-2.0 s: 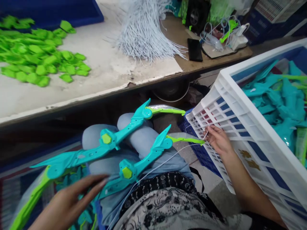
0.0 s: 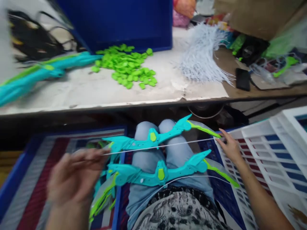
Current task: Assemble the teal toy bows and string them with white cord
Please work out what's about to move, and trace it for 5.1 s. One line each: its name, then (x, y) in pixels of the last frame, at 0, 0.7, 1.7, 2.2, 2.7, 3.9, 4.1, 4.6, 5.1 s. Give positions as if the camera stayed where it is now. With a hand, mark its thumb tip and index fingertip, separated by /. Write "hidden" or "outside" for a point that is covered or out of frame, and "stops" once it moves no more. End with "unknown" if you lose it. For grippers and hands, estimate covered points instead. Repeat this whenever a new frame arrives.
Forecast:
teal and green toy bow: (153, 138) (160, 135) (152, 137) (128, 148) (112, 160) (100, 163) (104, 161) (120, 152) (136, 146)
white cord: (161, 146) (127, 164) (126, 146) (113, 156) (71, 137) (101, 149) (104, 147) (124, 137) (145, 137)
left hand: (80, 154)/(93, 159) (62, 165)/(74, 164) (63, 130)/(71, 132) (55, 142)/(68, 139) (68, 153)/(67, 153) (21, 158)/(44, 151) (24, 154)/(38, 152) (57, 147)/(64, 143) (68, 152)/(78, 147)
right hand: (218, 137)/(219, 128) (142, 139)/(132, 135) (142, 139)/(137, 135) (99, 133)/(94, 131) (63, 124)/(74, 123) (35, 152)/(29, 156) (40, 153)/(26, 150) (48, 145)/(51, 148) (81, 142)/(85, 144)

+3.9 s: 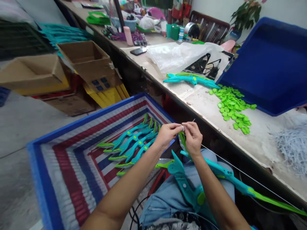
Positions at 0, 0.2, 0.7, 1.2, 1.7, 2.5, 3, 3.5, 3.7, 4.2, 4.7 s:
teal and green toy bow: (218, 171) (221, 172) (226, 174) (227, 176) (220, 175) stops
teal and green toy bow: (200, 198) (200, 198) (200, 198) (200, 198) (200, 198) (205, 201) (206, 201) (205, 206) (204, 206) (202, 208) (202, 210)
white cord: (240, 171) (247, 173) (259, 178) (258, 189) (234, 172) stops
white cord: (198, 221) (198, 221) (198, 221) (198, 221) (201, 216) outside (192, 208) (192, 207) (192, 207) (186, 210) (185, 205)
left hand: (186, 127)/(185, 127) (186, 125)/(184, 126) (189, 130)/(191, 130) (186, 135)/(187, 135) (156, 210)/(157, 204) (171, 178)/(171, 176) (160, 148)/(160, 149) (163, 146)/(164, 147) stops
right hand: (185, 126)/(181, 124) (186, 128)/(183, 122) (192, 128)/(188, 129) (193, 134)/(191, 136) (181, 148)/(177, 146) (168, 166)/(165, 153) (171, 166)/(168, 153) stops

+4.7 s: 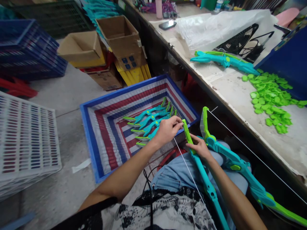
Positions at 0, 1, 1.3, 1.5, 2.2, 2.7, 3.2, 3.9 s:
teal and green toy bow: (209, 189) (203, 176) (203, 176) (202, 176) (205, 185) (204, 183) (204, 184) (201, 179)
white cord: (193, 180) (198, 182) (199, 181) (201, 178) (209, 188) (209, 190) (206, 190) (190, 166)
left hand: (182, 124)/(182, 125) (189, 128)/(186, 126) (188, 129)/(185, 127) (188, 133)/(186, 133) (185, 131)/(184, 130) (188, 134)/(186, 133) (189, 136)/(187, 138) (195, 136)/(194, 138)
right hand: (186, 145)/(185, 133) (187, 130)/(185, 128) (188, 130)/(187, 132) (196, 124)/(195, 127) (188, 139)/(184, 139) (190, 135)/(186, 135) (190, 136)/(184, 135) (196, 141)/(194, 139)

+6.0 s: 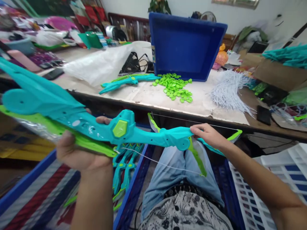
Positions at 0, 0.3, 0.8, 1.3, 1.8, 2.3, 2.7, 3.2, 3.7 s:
teal and green toy bow: (196, 135) (196, 135) (196, 135) (196, 135) (196, 135) (196, 135) (196, 135) (196, 135) (183, 137)
teal and green toy bow: (120, 130) (123, 131) (95, 128) (144, 62) (183, 82) (181, 77) (183, 69) (134, 104) (124, 75)
white cord: (163, 165) (160, 165) (134, 166) (136, 104) (141, 109) (150, 115) (159, 113) (115, 115) (115, 85)
left hand: (61, 125)/(78, 113) (67, 125)/(87, 112) outside/(22, 99) (151, 135)/(163, 136) (138, 124)/(137, 126) (145, 128)/(145, 131) (148, 128)/(148, 128) unknown
right hand: (190, 125)/(189, 135) (179, 138)/(179, 137) (156, 126)/(161, 129) (168, 102)/(166, 111) (163, 115)/(164, 117) (165, 114)/(170, 118) (168, 110)/(172, 113) (145, 137)/(149, 126) (188, 135)/(190, 128)

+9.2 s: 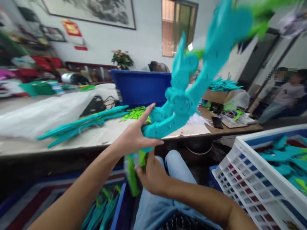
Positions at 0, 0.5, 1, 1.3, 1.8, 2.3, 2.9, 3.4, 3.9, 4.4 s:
teal and green toy bow: (174, 99) (150, 181) (153, 171) (159, 169) (158, 168) (163, 164) stops
teal and green toy bow: (182, 107) (161, 187) (166, 194) (172, 195) (164, 178) stops
small green plastic cap: hidden hidden hidden hidden (160, 126) (168, 131) (166, 162) (166, 162) (165, 165) hidden
left hand: (163, 142)/(153, 106) (145, 201)/(148, 173) (154, 177)/(152, 164) (158, 178)/(160, 163) (158, 178)/(158, 161) (164, 175)/(164, 158) (165, 172)/(162, 159) (167, 157)/(165, 161) (165, 160)/(164, 157) (165, 166)/(166, 160)
right hand: (138, 170)/(148, 143) (160, 200)/(155, 186) (158, 205)/(155, 202) (160, 221)/(161, 207) (159, 126)/(159, 127) (167, 127)/(166, 127) (166, 165)/(164, 163) (165, 165)/(164, 159) (163, 154)/(162, 152) (165, 126)/(164, 123)

